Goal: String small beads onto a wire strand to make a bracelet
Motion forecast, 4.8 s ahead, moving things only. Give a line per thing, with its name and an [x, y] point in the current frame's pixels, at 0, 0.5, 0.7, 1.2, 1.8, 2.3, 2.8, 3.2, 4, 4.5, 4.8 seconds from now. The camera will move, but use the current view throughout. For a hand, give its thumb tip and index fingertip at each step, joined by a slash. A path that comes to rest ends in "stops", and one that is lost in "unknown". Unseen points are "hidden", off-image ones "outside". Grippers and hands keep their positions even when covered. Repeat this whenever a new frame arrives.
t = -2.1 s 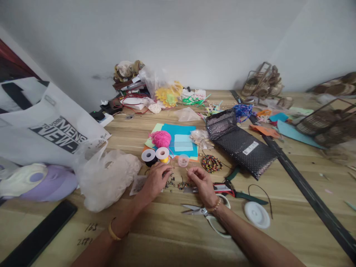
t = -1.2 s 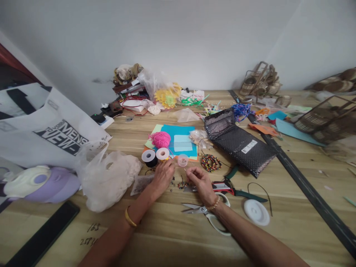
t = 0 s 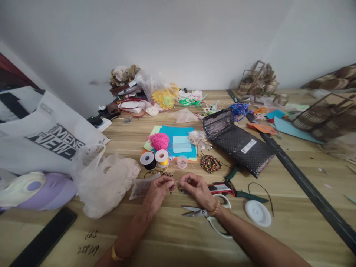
left hand: [174, 183]/[173, 181] [174, 183]/[174, 182] [175, 184]/[174, 183] [175, 185]/[174, 183] [176, 186]/[175, 184] [177, 187]/[176, 186] [176, 184]/[174, 188] [177, 186]/[175, 190] [177, 185]/[176, 189] [174, 184]/[174, 188] [171, 182]/[173, 182]

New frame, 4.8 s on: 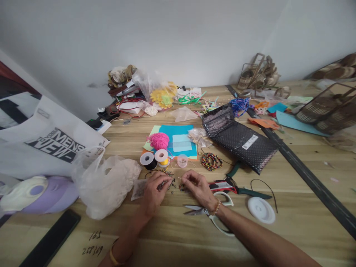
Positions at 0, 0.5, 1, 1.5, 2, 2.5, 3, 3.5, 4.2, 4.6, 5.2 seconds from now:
left hand: [171, 181]/[173, 181] [170, 184]/[175, 185] [172, 184]/[175, 185] [173, 184]/[175, 186] [173, 182]/[174, 184] [175, 184]/[175, 183] [176, 184]/[176, 183] [177, 185]/[176, 185] [177, 185]/[177, 185] [177, 185]/[176, 185] [179, 187]/[179, 187]
right hand: [182, 179]/[183, 183] [182, 179]/[184, 183] [181, 180]/[183, 183] [185, 174]/[188, 178] [185, 174]/[187, 178] [182, 183]/[184, 187] [179, 187]/[182, 191] stops

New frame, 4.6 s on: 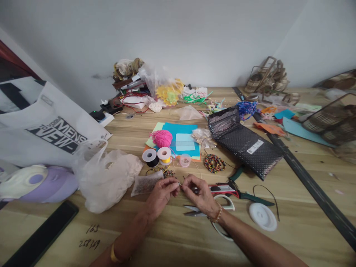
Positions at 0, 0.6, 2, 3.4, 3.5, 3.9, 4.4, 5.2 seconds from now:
left hand: [180, 185]/[179, 184] [182, 186]/[181, 186] [178, 184]/[179, 187] [171, 184]/[173, 186] [172, 184]/[174, 187] [172, 184]/[174, 186] [174, 181]/[175, 184] [179, 184]/[178, 185]
right hand: [182, 187]/[184, 191] [182, 186]/[183, 191] [188, 187]/[183, 183] [187, 180]/[188, 185] [187, 181]/[188, 185] [187, 179]/[189, 183] [191, 172]/[192, 177] [182, 187]/[184, 192]

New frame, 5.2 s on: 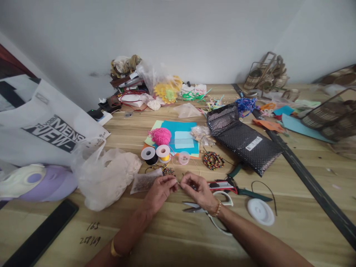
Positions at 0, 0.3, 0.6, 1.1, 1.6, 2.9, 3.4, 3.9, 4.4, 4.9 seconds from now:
left hand: [178, 181]/[177, 182] [178, 181]/[177, 182] [178, 183]/[177, 184] [179, 183]/[178, 185] [180, 183]/[178, 187] [178, 182]/[179, 186] [177, 181]/[176, 186] [173, 178]/[173, 182] [169, 179]/[172, 181] [169, 179]/[172, 182]
right hand: [180, 184]/[182, 189] [181, 183]/[183, 188] [181, 183]/[182, 188] [180, 184]/[181, 188] [178, 185]/[179, 185] [179, 185]/[181, 184] [179, 184]/[181, 186] [181, 181]/[182, 184] [185, 176]/[186, 179] [184, 175]/[186, 179]

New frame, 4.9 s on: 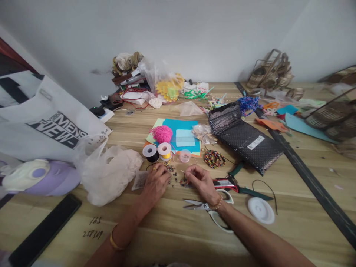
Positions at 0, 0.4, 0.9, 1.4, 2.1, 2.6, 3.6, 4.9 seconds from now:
left hand: [170, 176]/[173, 179] [171, 176]/[172, 179] [171, 177]/[172, 180] [176, 177]/[175, 180] [178, 178]/[177, 178] [179, 180]/[178, 179] [177, 179]/[178, 183] [179, 180]/[179, 184]
right hand: [185, 173]/[187, 176] [187, 170]/[189, 174] [191, 165]/[191, 170] [185, 176]/[186, 181] [183, 182]/[183, 186] [182, 182]/[183, 186] [181, 182]/[182, 183] [179, 187]/[178, 187]

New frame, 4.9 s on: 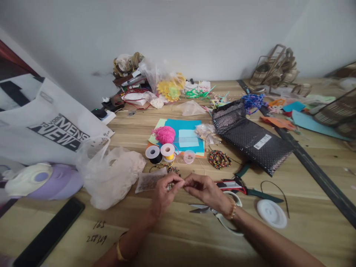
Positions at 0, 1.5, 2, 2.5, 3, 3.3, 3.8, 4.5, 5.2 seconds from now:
thin wire strand with small beads: [184, 183] [194, 185] [193, 185] [192, 184] [193, 183] [191, 182] [188, 182] [191, 181] [192, 183]
left hand: [184, 182]/[184, 187] [190, 185]/[191, 185] [187, 181]/[187, 183] [185, 180]/[188, 179] [187, 185]/[191, 188] [179, 176]/[184, 178] [176, 180]/[177, 184] [179, 175]/[180, 179] [191, 182]/[188, 183]
right hand: [184, 189]/[183, 189] [199, 176]/[202, 178] [203, 174]/[205, 178] [204, 173]/[205, 177] [204, 173]/[206, 178] [199, 178]/[200, 183] [193, 189]/[193, 194] [198, 178]/[199, 182] [198, 186]/[198, 191]

